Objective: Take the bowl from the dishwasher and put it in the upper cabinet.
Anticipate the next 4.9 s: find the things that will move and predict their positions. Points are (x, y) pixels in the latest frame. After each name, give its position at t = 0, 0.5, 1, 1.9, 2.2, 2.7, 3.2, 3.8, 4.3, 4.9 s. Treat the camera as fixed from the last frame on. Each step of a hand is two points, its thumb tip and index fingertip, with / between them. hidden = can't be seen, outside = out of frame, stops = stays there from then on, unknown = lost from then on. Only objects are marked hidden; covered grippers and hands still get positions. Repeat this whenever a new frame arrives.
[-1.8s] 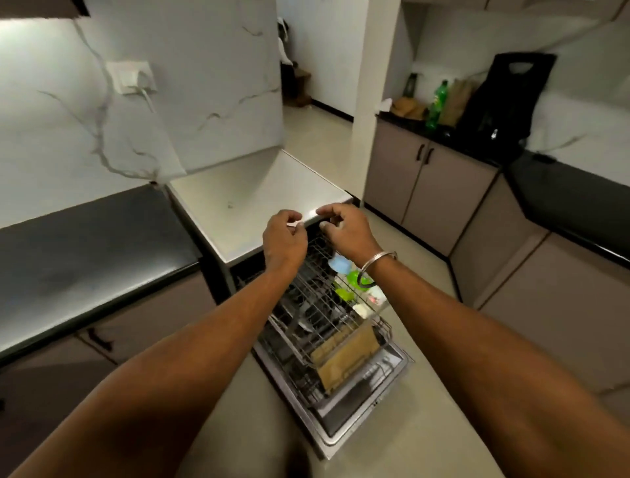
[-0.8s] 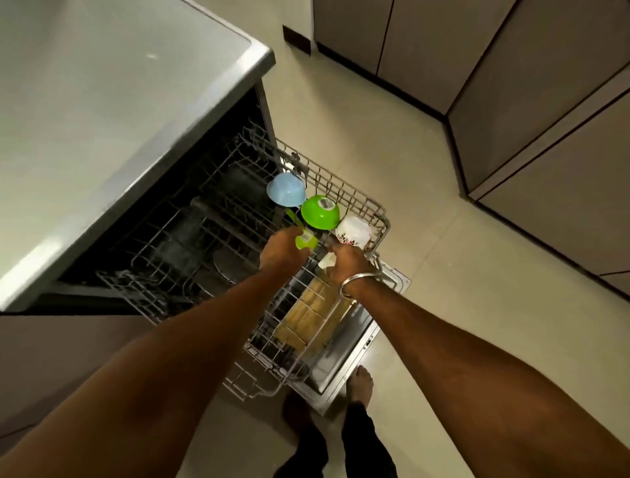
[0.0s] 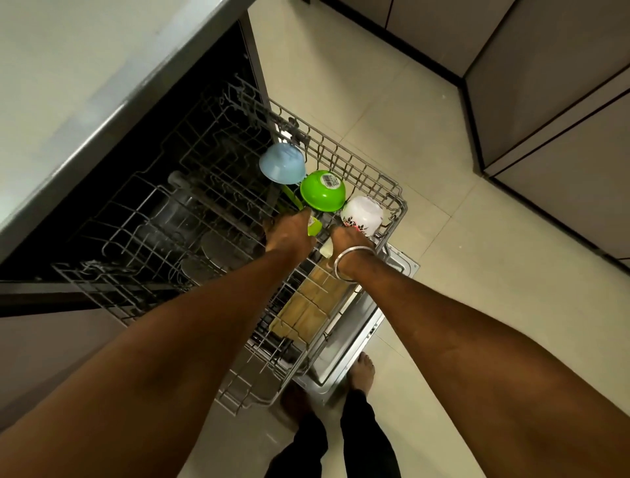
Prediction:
small green square bowl: (313, 227) (304, 223) (186, 271) hidden hidden hidden hidden hidden hidden hidden
small white square bowl: (327, 248) (326, 244) (257, 285) hidden hidden hidden hidden hidden hidden hidden
left hand: (316, 240)/(313, 222) (310, 239)/(294, 205) (201, 316)/(134, 233) unknown
right hand: (335, 255)/(336, 239) (325, 271)/(333, 231) (269, 343)/(255, 254) unknown

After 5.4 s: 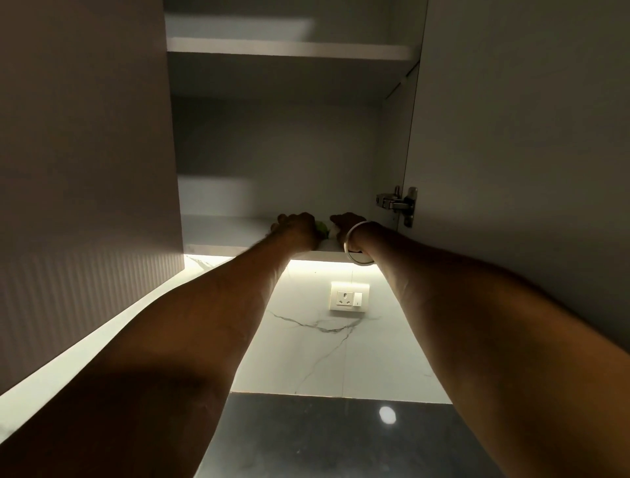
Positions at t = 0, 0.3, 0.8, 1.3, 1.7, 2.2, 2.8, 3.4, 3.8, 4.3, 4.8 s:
small white square bowl: (334, 234) (334, 232) (342, 236) (351, 240) (362, 244) stops
left hand: (321, 234)/(308, 232) (317, 237)/(309, 230) (318, 233)/(310, 218) (368, 293)/(327, 241) outside unknown
right hand: (344, 234)/(337, 216) (344, 235)/(340, 216) (351, 240)/(347, 214) (420, 313)/(393, 267) outside/(614, 461) unknown

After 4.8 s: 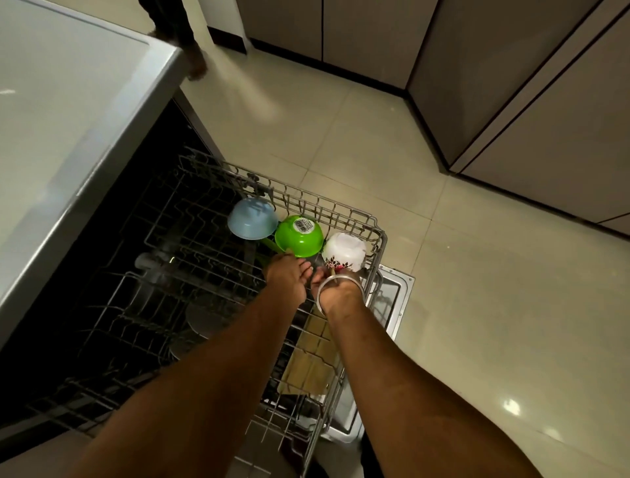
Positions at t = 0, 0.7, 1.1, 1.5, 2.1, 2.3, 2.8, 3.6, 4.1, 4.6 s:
round green bowl: (299, 237) (291, 241) (264, 253) (124, 345) hidden hidden hidden hidden hidden hidden
white floral bowl: (344, 252) (340, 256) (330, 264) (273, 308) hidden hidden hidden hidden hidden hidden
left hand: (292, 257)/(301, 260) (282, 261)/(283, 252) (244, 279)/(248, 269) (72, 401)/(83, 414) unknown
right hand: (332, 268)/(329, 266) (346, 274)/(337, 270) (346, 287)/(339, 292) (312, 340)/(291, 332) unknown

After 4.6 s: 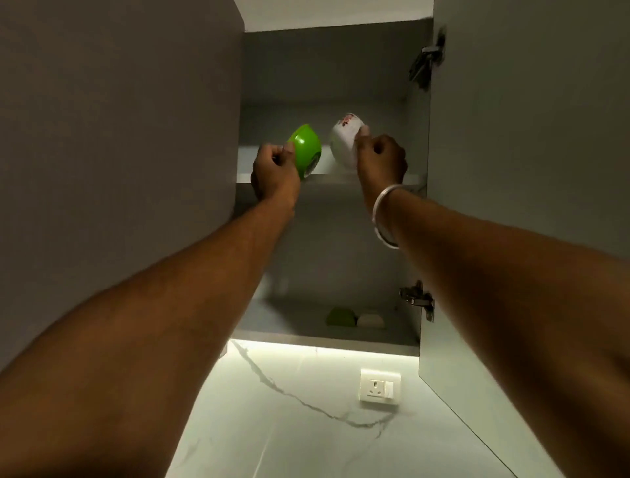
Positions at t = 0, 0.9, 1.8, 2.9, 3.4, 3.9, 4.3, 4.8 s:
round green bowl: (304, 150) (340, 165) (343, 169) (370, 156) (370, 156) (370, 156) hidden hidden
white floral bowl: (348, 139) (363, 167) (368, 169) (417, 159) (417, 159) (417, 159) hidden hidden
left hand: (286, 143)/(286, 158) (337, 154)/(327, 155) (335, 164)/(325, 162) (409, 190)/(388, 182) unknown
right hand: (367, 128)/(362, 153) (358, 164)/(379, 163) (371, 167)/(383, 159) (423, 209)/(419, 186) unknown

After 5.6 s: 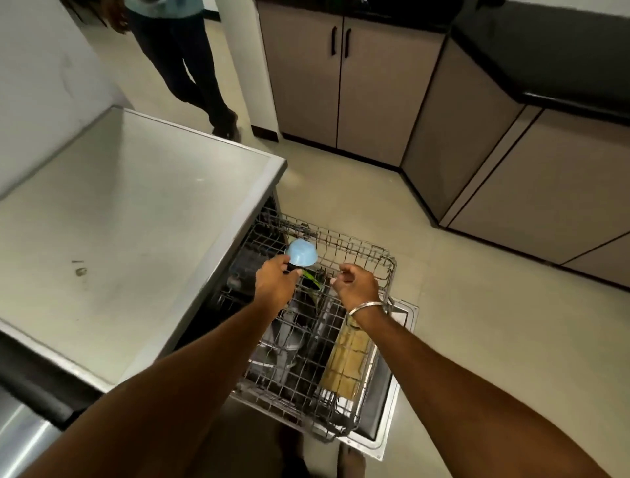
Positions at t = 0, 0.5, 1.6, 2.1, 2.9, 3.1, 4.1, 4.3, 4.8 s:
light blue bowl: (302, 252) (302, 252) (302, 257) (290, 273) outside hidden hidden hidden hidden
left hand: (299, 271)/(288, 258) (294, 263)/(294, 262) (291, 268)/(291, 264) (271, 293)/(274, 289) outside unknown
right hand: (335, 280)/(340, 266) (313, 267)/(312, 262) (317, 267)/(319, 264) (318, 287)/(318, 282) outside unknown

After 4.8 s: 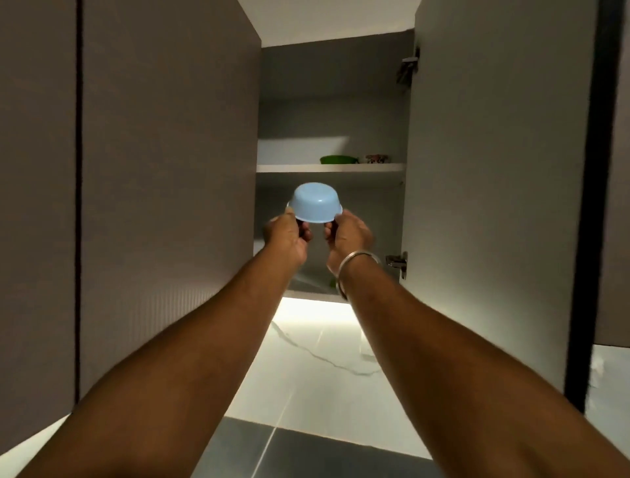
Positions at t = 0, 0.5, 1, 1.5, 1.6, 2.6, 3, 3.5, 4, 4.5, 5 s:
light blue bowl: (315, 202) (291, 147) (303, 148) (300, 157) (300, 157) (306, 153) stops
black-edged cabinet door: (507, 187) (507, 187) (507, 187) (507, 187) (507, 187) (507, 187) (507, 187) (507, 187) (507, 187) (507, 187) (461, 175)
left hand: (297, 210)/(300, 212) (279, 152)/(283, 151) (293, 141)/(296, 141) (292, 154)/(292, 151) (292, 157)/(292, 152) (307, 173)/(300, 149) (329, 192)/(316, 162) (367, 256)/(350, 220) (452, 347)/(463, 333) (512, 415)/(507, 423) (434, 416)/(443, 426)
right hand: (332, 223)/(334, 212) (316, 167)/(317, 157) (320, 157)/(316, 152) (320, 159)/(316, 154) (319, 160)/(315, 154) (324, 176)/(327, 153) (336, 196)/(341, 169) (380, 256)/(390, 210) (476, 321)/(476, 271) (577, 372)/(602, 344) (486, 363)/(491, 339)

